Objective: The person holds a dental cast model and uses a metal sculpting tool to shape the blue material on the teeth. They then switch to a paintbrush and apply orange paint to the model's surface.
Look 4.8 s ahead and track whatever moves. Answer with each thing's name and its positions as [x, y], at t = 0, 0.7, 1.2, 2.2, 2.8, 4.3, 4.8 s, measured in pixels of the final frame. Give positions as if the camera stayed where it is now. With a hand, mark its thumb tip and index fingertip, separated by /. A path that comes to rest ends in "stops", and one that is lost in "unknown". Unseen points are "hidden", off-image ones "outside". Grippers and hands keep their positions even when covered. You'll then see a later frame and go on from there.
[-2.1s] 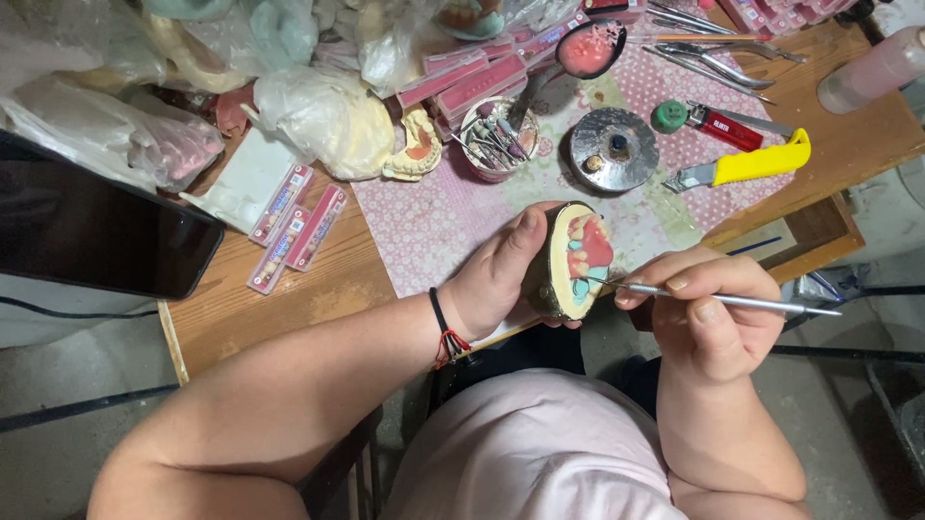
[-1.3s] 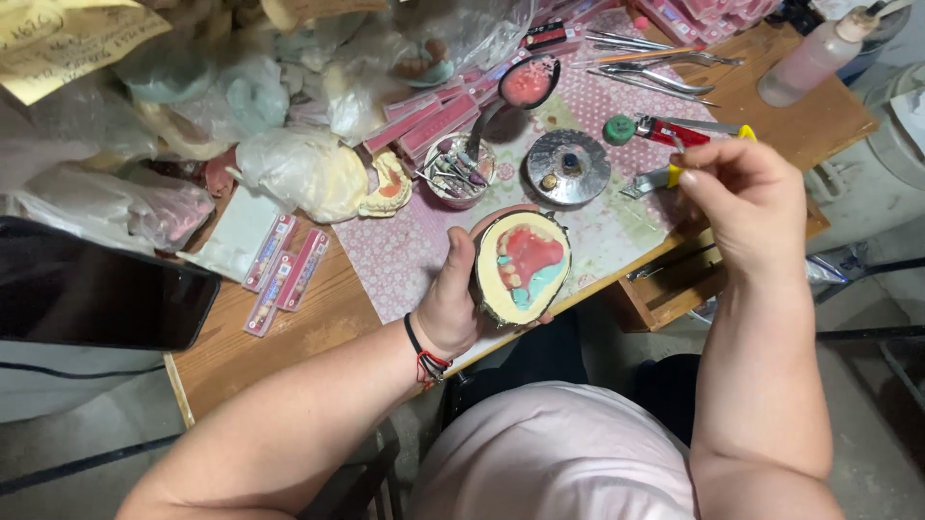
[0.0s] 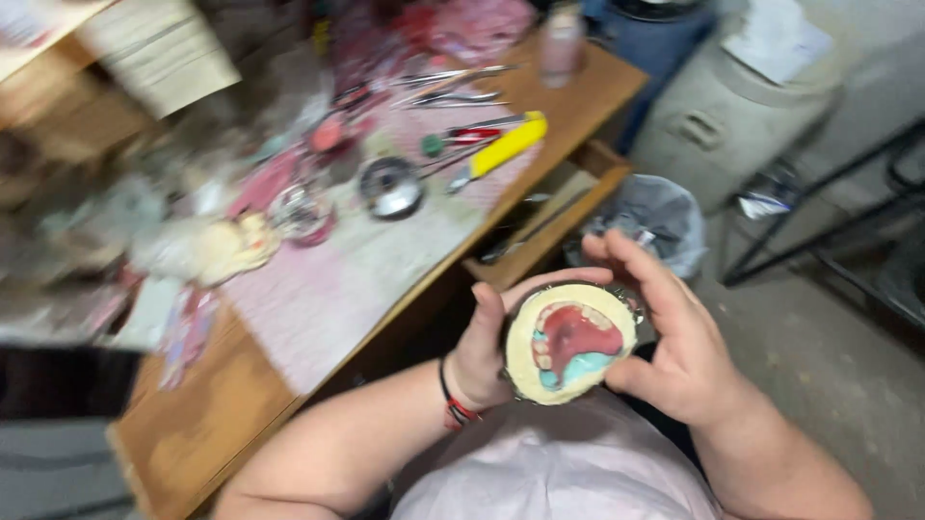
dental cast in round metal flask: [569, 341] outside hidden outside outside hidden hidden
small white cup: hidden hidden hidden hidden hidden outside [269, 228]
left hand: [481, 290]/[606, 281] outside unknown
right hand: [613, 373]/[616, 236] outside unknown

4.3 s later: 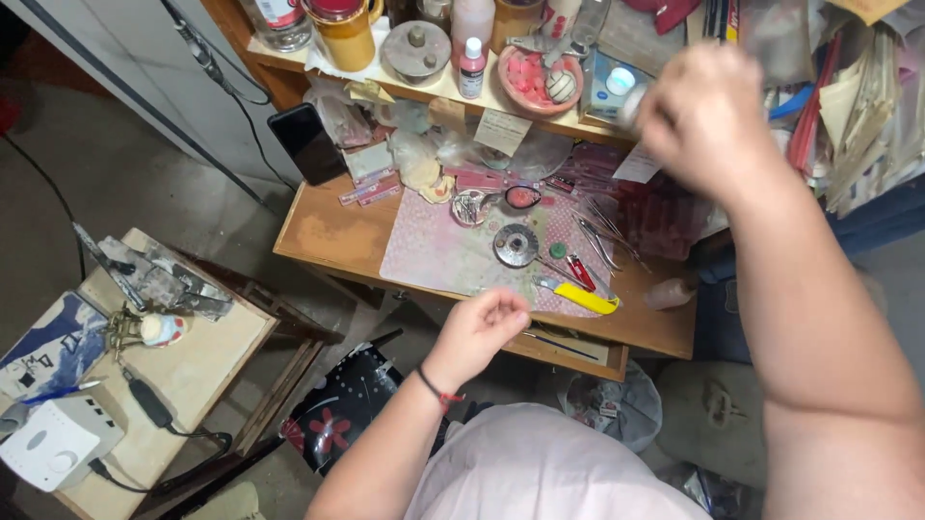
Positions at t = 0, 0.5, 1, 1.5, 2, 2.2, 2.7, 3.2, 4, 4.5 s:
small white cup: [636, 108] [464, 263] [416, 330] [434, 349] [550, 347] [576, 360] [593, 379] [598, 381] [448, 361] [384, 362]
open translucent bottle of orange liquid: [471, 22] [471, 22] [470, 17] [467, 82] [596, 303] [639, 320] [668, 346] [667, 346] [474, 61] hidden
left hand: [525, 318]/[528, 312] [473, 278]/[469, 255] [423, 347]/[431, 324] [441, 365]/[445, 338] [560, 370]/[551, 329] [586, 384]/[580, 338] [605, 400]/[601, 352] [608, 402]/[603, 359] [462, 376]/[451, 343] [396, 375]/[382, 343]
right hand: [654, 106]/[653, 116] [479, 142]/[477, 107] [463, 71]/[477, 42] [480, 93]/[481, 46] [572, 325]/[560, 312] [610, 350]/[593, 327] [598, 377]/[612, 354] [627, 362]/[618, 350] [506, 62]/[521, 55] [449, 47]/[467, 32]

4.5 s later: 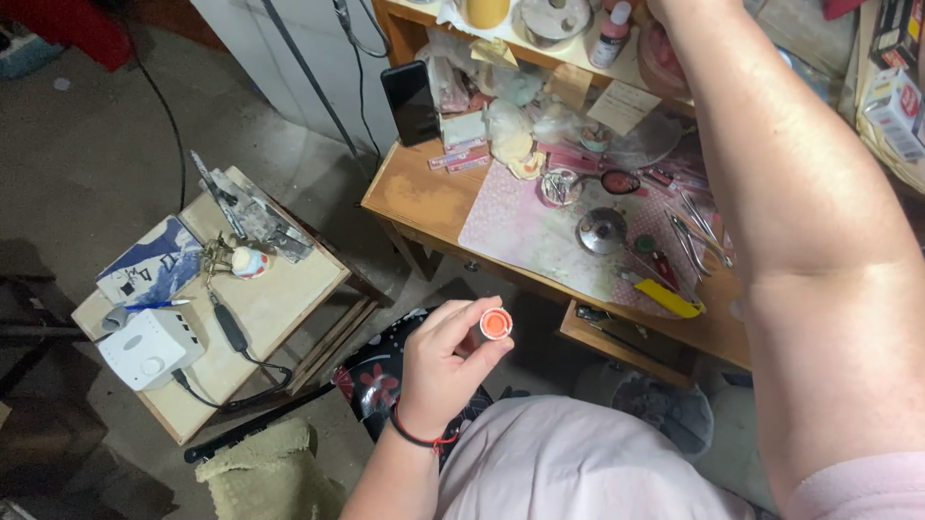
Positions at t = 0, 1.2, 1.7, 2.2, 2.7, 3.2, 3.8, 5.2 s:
small white cup: [496, 324] [537, 364] [548, 370] [590, 378] [593, 384] [751, 468] outside outside
blue-handled paintbrush: [644, 338] [644, 338] [644, 338] [644, 338] [641, 345] outside outside outside
left hand: [505, 339]/[498, 305] [547, 380]/[543, 341] [558, 386]/[555, 347] [595, 394]/[598, 358] [599, 399]/[604, 364] [749, 488]/[773, 463] outside outside
right hand: [608, 11]/outside [537, 258]/[551, 230] [599, 315]/[610, 308] [620, 360]/[623, 361] [612, 358]/[617, 354] outside outside outside

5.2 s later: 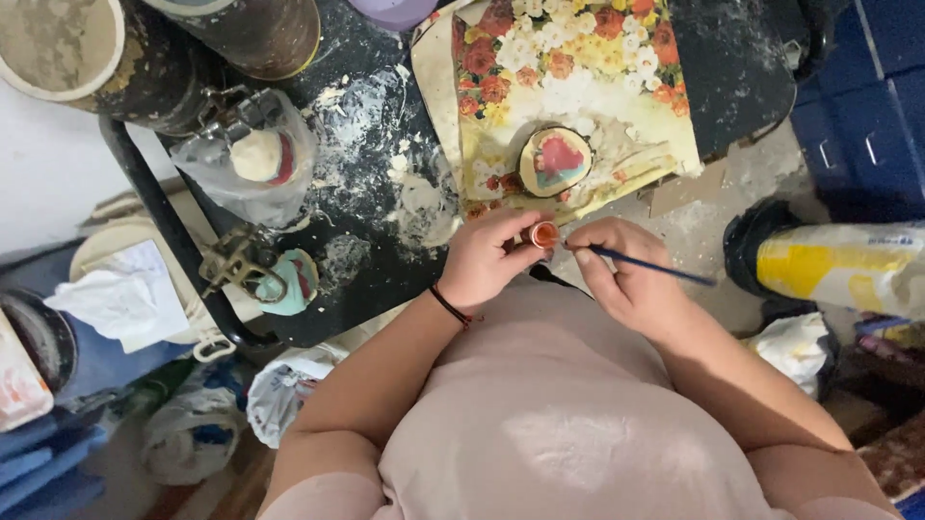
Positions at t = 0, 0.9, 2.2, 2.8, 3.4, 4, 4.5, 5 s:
small white cup: [543, 234] [528, 238] [532, 244] [532, 248] [549, 240] [570, 214] [563, 206] [529, 213]
blue-handled paintbrush: [636, 261] [526, 128] [543, 116] [526, 82] [655, 119] [670, 160] [661, 234] [658, 179]
left hand: [551, 247]/[544, 213] [542, 249]/[530, 214] [541, 258]/[531, 223] [542, 259]/[534, 223] [557, 250]/[553, 217] [586, 229]/[579, 192] [574, 220]/[563, 185] [543, 231]/[530, 200]
right hand: [583, 245]/[572, 240] [527, 165]/[524, 164] [531, 131]/[541, 135] [515, 122]/[512, 126] [619, 125]/[614, 136] [629, 149]/[627, 159] [610, 219]/[598, 218] [600, 178]/[594, 183]

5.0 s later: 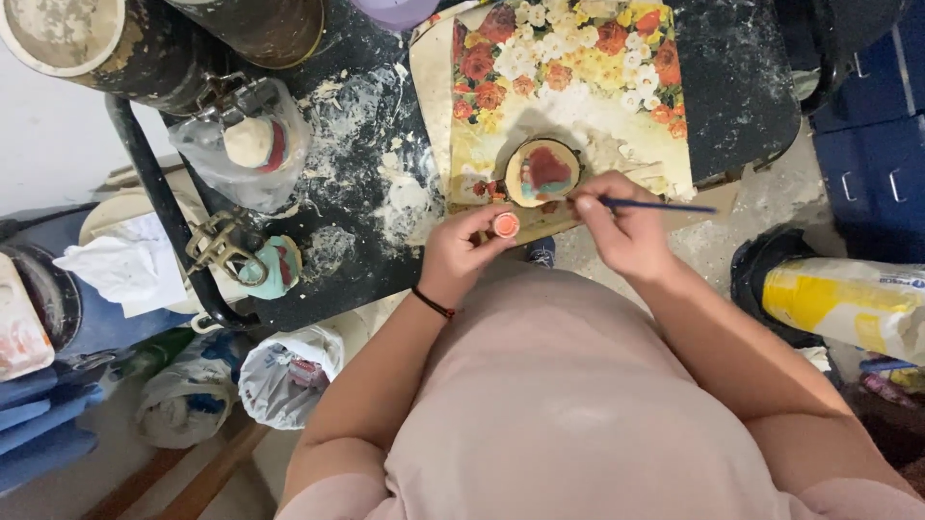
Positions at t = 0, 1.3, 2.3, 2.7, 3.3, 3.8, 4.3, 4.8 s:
small white cup: [506, 224] [507, 251] [531, 250] [537, 250] [543, 245] [542, 223] [548, 218] [536, 223]
blue-handled paintbrush: [636, 204] [605, 210] [601, 184] [646, 164] [646, 189] [657, 252] [655, 224] [621, 134]
left hand: [518, 243]/[509, 211] [520, 262]/[515, 228] [543, 260]/[542, 226] [551, 264]/[549, 229] [557, 259]/[555, 224] [553, 241]/[546, 204] [557, 236]/[550, 201] [549, 239]/[539, 202]
right hand: [578, 196]/[571, 201] [567, 204]/[565, 204] [573, 184]/[573, 177] [623, 160]/[615, 171] [606, 173]/[600, 181] [604, 234]/[587, 232] [594, 218]/[587, 222] [578, 136]/[571, 145]

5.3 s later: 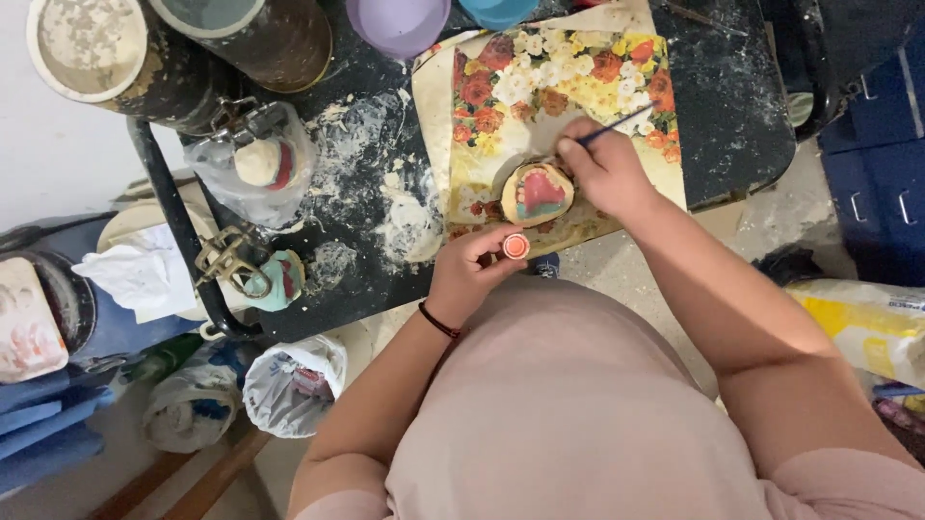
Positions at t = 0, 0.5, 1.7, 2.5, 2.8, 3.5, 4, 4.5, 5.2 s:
small white cup: [515, 246] [489, 251] [486, 264] [496, 264] [497, 261] [508, 260] [505, 264] [499, 265] [496, 268]
blue-handled paintbrush: [600, 131] [570, 102] [536, 174] [589, 204] [609, 197] [627, 171] [609, 158] [506, 120] [514, 146]
left hand: [531, 254]/[523, 224] [501, 263]/[487, 228] [502, 277]/[490, 244] [516, 275]/[500, 237] [517, 273]/[501, 235] [522, 273]/[513, 240] [519, 277]/[511, 242] [508, 282]/[503, 251] [510, 280]/[500, 244]
right hand: [562, 143]/[559, 151] [540, 131]/[543, 146] [513, 187]/[512, 189] [562, 211]/[554, 206] [579, 208]/[572, 203] [593, 178]/[586, 183] [580, 172]/[578, 178] [497, 162]/[504, 178] [508, 175]/[518, 173]

